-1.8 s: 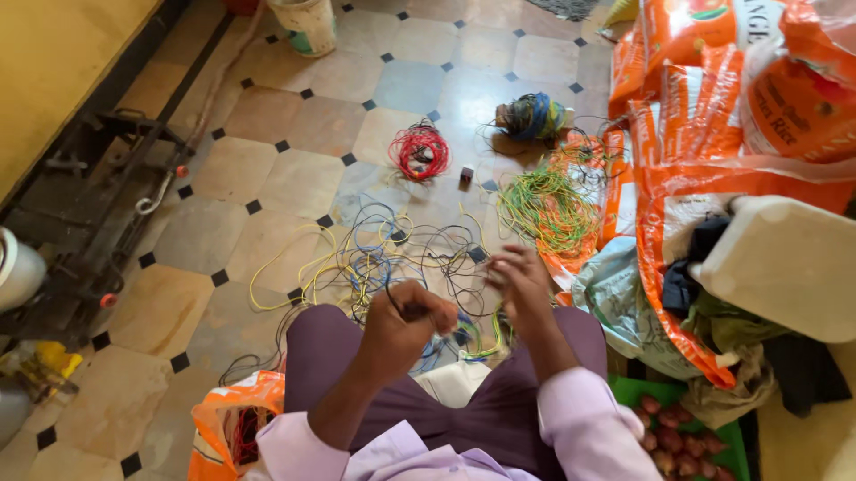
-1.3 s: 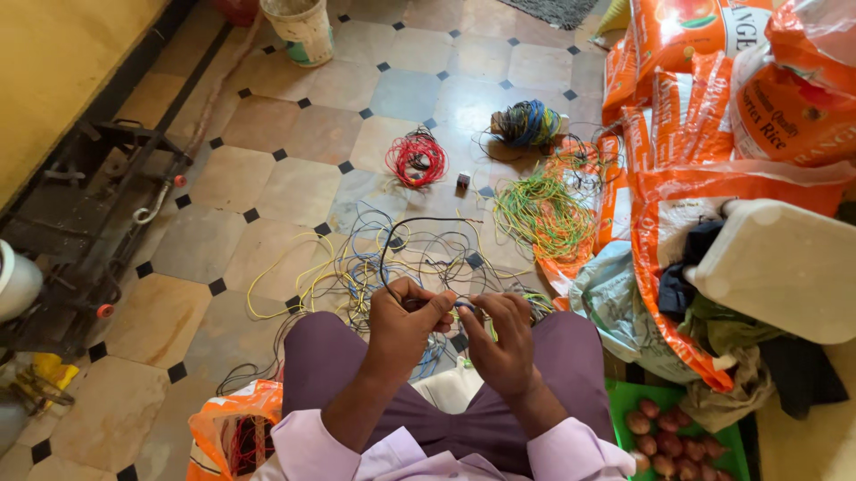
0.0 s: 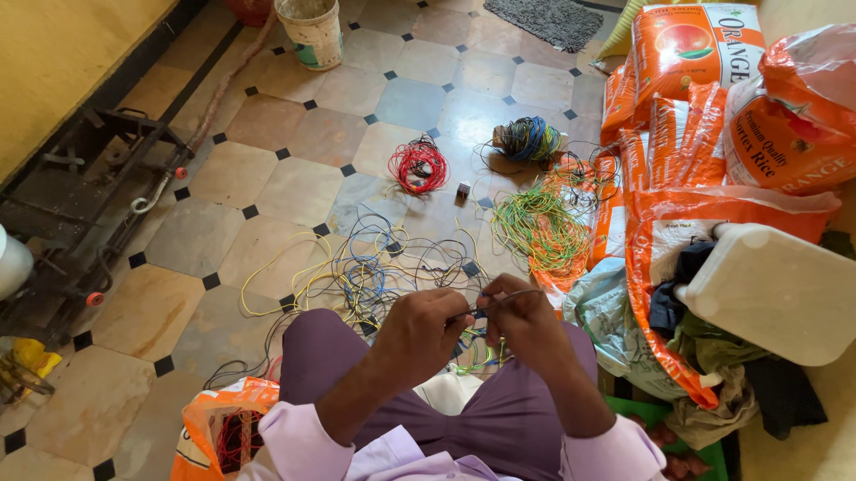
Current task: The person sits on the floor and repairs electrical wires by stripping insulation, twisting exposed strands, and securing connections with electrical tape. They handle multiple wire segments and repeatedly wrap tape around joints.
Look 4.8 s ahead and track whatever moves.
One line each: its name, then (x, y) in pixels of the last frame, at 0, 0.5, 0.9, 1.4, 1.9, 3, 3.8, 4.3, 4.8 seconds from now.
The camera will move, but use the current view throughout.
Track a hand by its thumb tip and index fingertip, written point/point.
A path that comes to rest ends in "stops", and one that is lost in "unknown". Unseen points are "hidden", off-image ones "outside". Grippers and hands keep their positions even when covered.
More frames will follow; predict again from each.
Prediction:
black wire piece: (473, 311) (470, 352) (479, 373) (404, 288) (437, 323) (433, 348) (430, 323) (472, 326) (480, 370)
blue electrical tape roll: (481, 313) (475, 317) (470, 321) (463, 326) (495, 324) (467, 349) (466, 322) (497, 309) (482, 311)
left hand: (472, 318)/(462, 316) (460, 357)/(463, 359) (475, 360)/(477, 361) (453, 301)/(444, 303) (469, 321)/(460, 321) (455, 342)/(462, 345) (456, 314)/(447, 317) (483, 343)/(476, 343) (485, 368)/(484, 368)
right hand: (487, 304)/(482, 306) (465, 339)/(447, 329) (456, 345)/(445, 336) (471, 340)/(477, 324) (496, 319)/(489, 315) (493, 286)/(500, 273) (484, 335)/(477, 320) (482, 297)/(486, 305) (457, 347)/(452, 339)

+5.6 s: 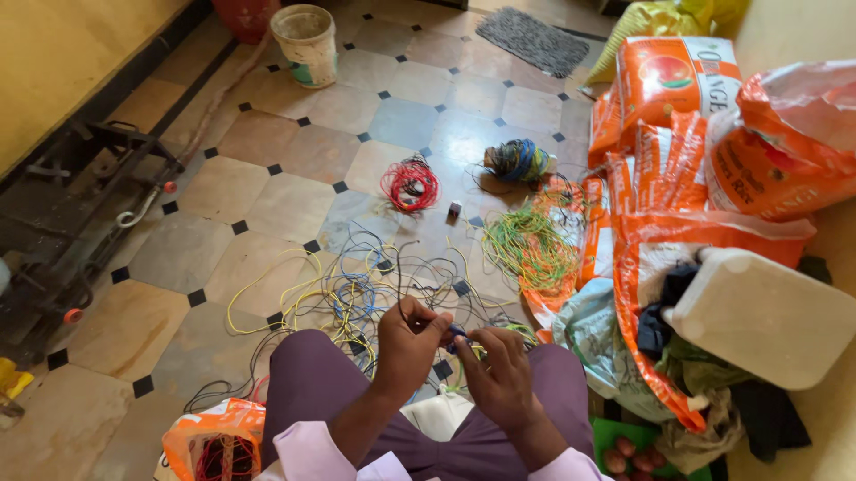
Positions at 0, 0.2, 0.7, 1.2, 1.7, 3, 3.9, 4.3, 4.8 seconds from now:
black wire piece: (403, 313) (417, 322) (474, 345) (487, 348) (398, 319) (466, 358) (414, 310) (453, 332) (481, 368)
blue electrical tape roll: (455, 335) (460, 338) (485, 337) (471, 348) (456, 359) hidden (463, 333) (480, 315) (463, 323)
left hand: (447, 314)/(435, 323) (455, 324)/(445, 330) (476, 361)/(471, 364) (480, 376)/(467, 369) (447, 323)/(435, 329) (461, 351)/(460, 352) (444, 321)/(440, 323) (471, 336)/(463, 340) (471, 370)/(469, 368)
right hand: (461, 353)/(456, 336) (471, 351)/(465, 338) (489, 323)/(485, 317) (464, 391)/(451, 380) (477, 371)/(482, 353) (444, 363)/(442, 363) (478, 332)/(469, 323) (485, 297)/(482, 298) (448, 359)/(446, 361)

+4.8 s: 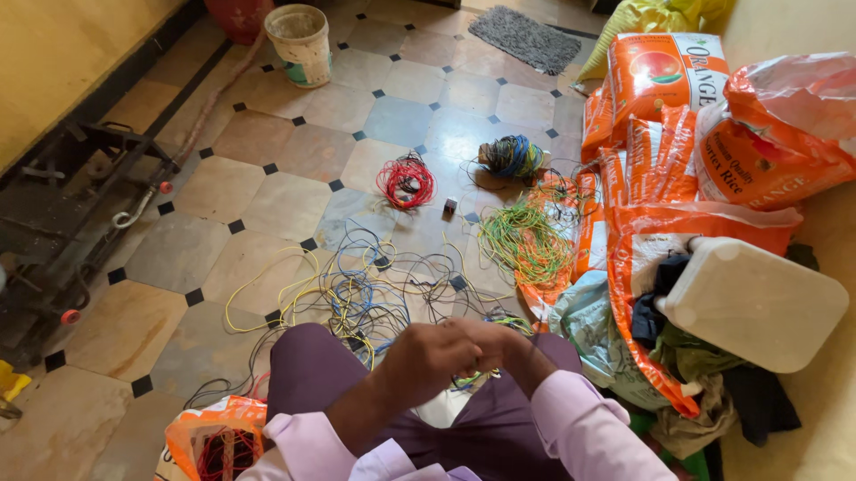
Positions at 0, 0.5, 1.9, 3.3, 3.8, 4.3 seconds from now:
black wire piece: (476, 361) (388, 287) (466, 340) (395, 304) (414, 302) (437, 315)
blue electrical tape roll: (458, 317) (439, 327) (462, 306) (444, 330) (488, 328) (496, 318)
left hand: (466, 361)/(464, 359) (433, 289)/(424, 295) (474, 354)/(461, 356) (436, 304)/(426, 310) (454, 316)/(444, 315) (456, 319)/(454, 321)
right hand: (443, 353)/(441, 355) (460, 338)/(453, 322) (463, 312)/(458, 309) (459, 352)/(454, 335) (504, 324)/(495, 317) (510, 307)/(496, 305)

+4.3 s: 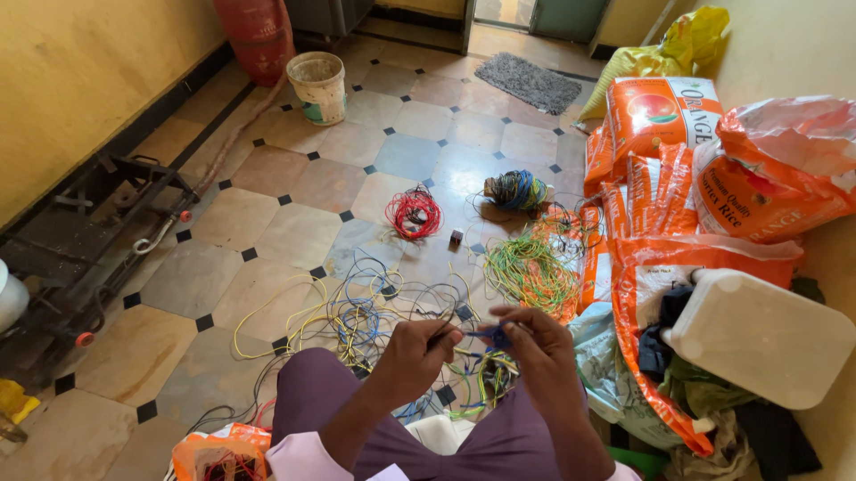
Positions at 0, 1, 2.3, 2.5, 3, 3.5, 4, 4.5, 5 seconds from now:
black wire piece: (441, 331) (486, 375) (446, 386) (469, 427) (450, 385) (403, 350) (397, 344) (442, 371) (459, 426)
blue electrical tape roll: (499, 335) (475, 387) (469, 357) (470, 368) (477, 397) (441, 370) (437, 360) (471, 344) (464, 375)
left hand: (459, 335)/(458, 338) (470, 374)/(475, 369) (442, 378)/(444, 377) (451, 394)/(444, 392) (452, 385)/(451, 379) (425, 343)/(431, 355) (416, 334)/(423, 344) (442, 366)/(449, 357) (448, 380)/(446, 373)
right hand: (512, 324)/(498, 322) (461, 390)/(445, 374) (475, 342)/(472, 346) (466, 347)/(467, 353) (454, 387)/(444, 394) (490, 303)/(494, 292) (449, 378)/(446, 363) (483, 324)/(475, 335) (455, 354)/(458, 358)

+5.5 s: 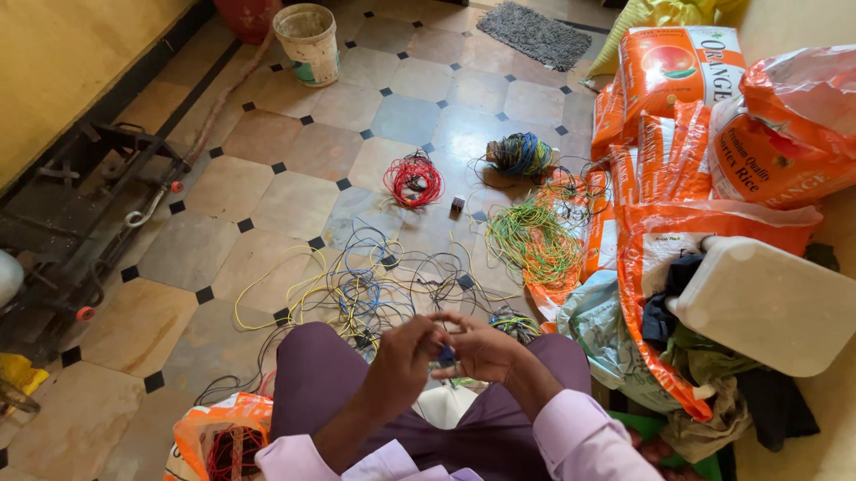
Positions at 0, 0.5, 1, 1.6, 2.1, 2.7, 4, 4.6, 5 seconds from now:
black wire piece: (431, 337) (404, 304) (385, 308) (388, 308) (400, 318) (404, 319) (468, 314) (435, 340) (432, 336)
blue electrical tape roll: (445, 355) (438, 356) (441, 327) (443, 325) (441, 336) (445, 331) (462, 338) (479, 360) (499, 308)
left hand: (437, 335)/(438, 337) (418, 305)/(423, 317) (408, 297)/(415, 307) (411, 298)/(419, 307) (423, 309)/(430, 318) (428, 313)/(437, 323) (440, 352)/(446, 344) (433, 338)/(438, 340) (427, 328)/(433, 338)
right hand: (444, 337)/(428, 319) (486, 316)/(486, 307) (452, 346)/(461, 327) (431, 364)/(458, 331) (435, 356)/(447, 328) (462, 338)/(458, 331) (466, 314)/(464, 326) (471, 334)/(452, 322) (491, 321)/(484, 313)

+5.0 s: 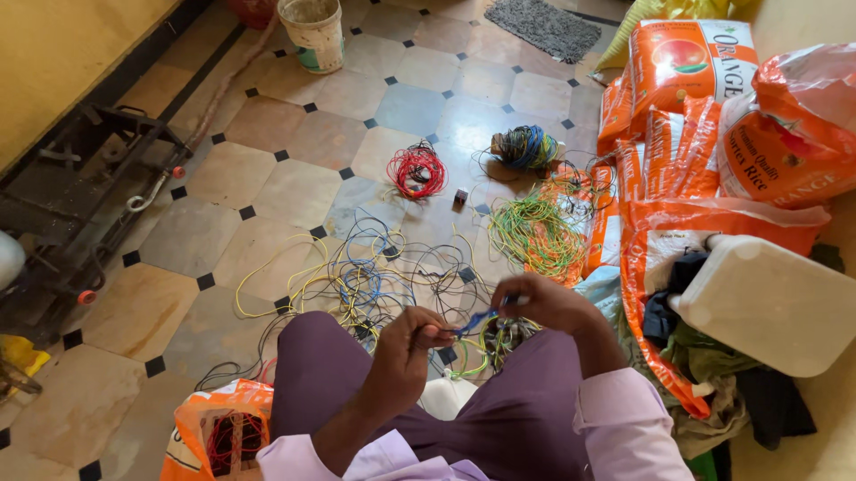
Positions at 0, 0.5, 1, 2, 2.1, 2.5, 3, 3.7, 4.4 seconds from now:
black wire piece: (439, 331) (412, 306) (409, 303) (389, 301) (386, 303) (399, 304) (411, 302) (437, 321) (439, 317)
blue electrical tape roll: (506, 305) (447, 333) (437, 327) (482, 314) (490, 310) (514, 295) (552, 285) (574, 265) hidden
left hand: (434, 324)/(440, 333) (433, 312)/(439, 310) (425, 304)/(429, 309) (405, 291)/(413, 297) (404, 293)/(411, 300) (417, 294)/(426, 304) (434, 314)/(436, 323) (441, 325)/(436, 338) (461, 321)/(468, 324)
right hand: (498, 318)/(491, 309) (444, 325)/(436, 311) (441, 319)/(448, 301) (495, 309)/(491, 303) (507, 304)/(504, 298) (532, 283)/(524, 278) (573, 267)/(567, 265) (586, 245)/(579, 246) (440, 335)/(428, 330)

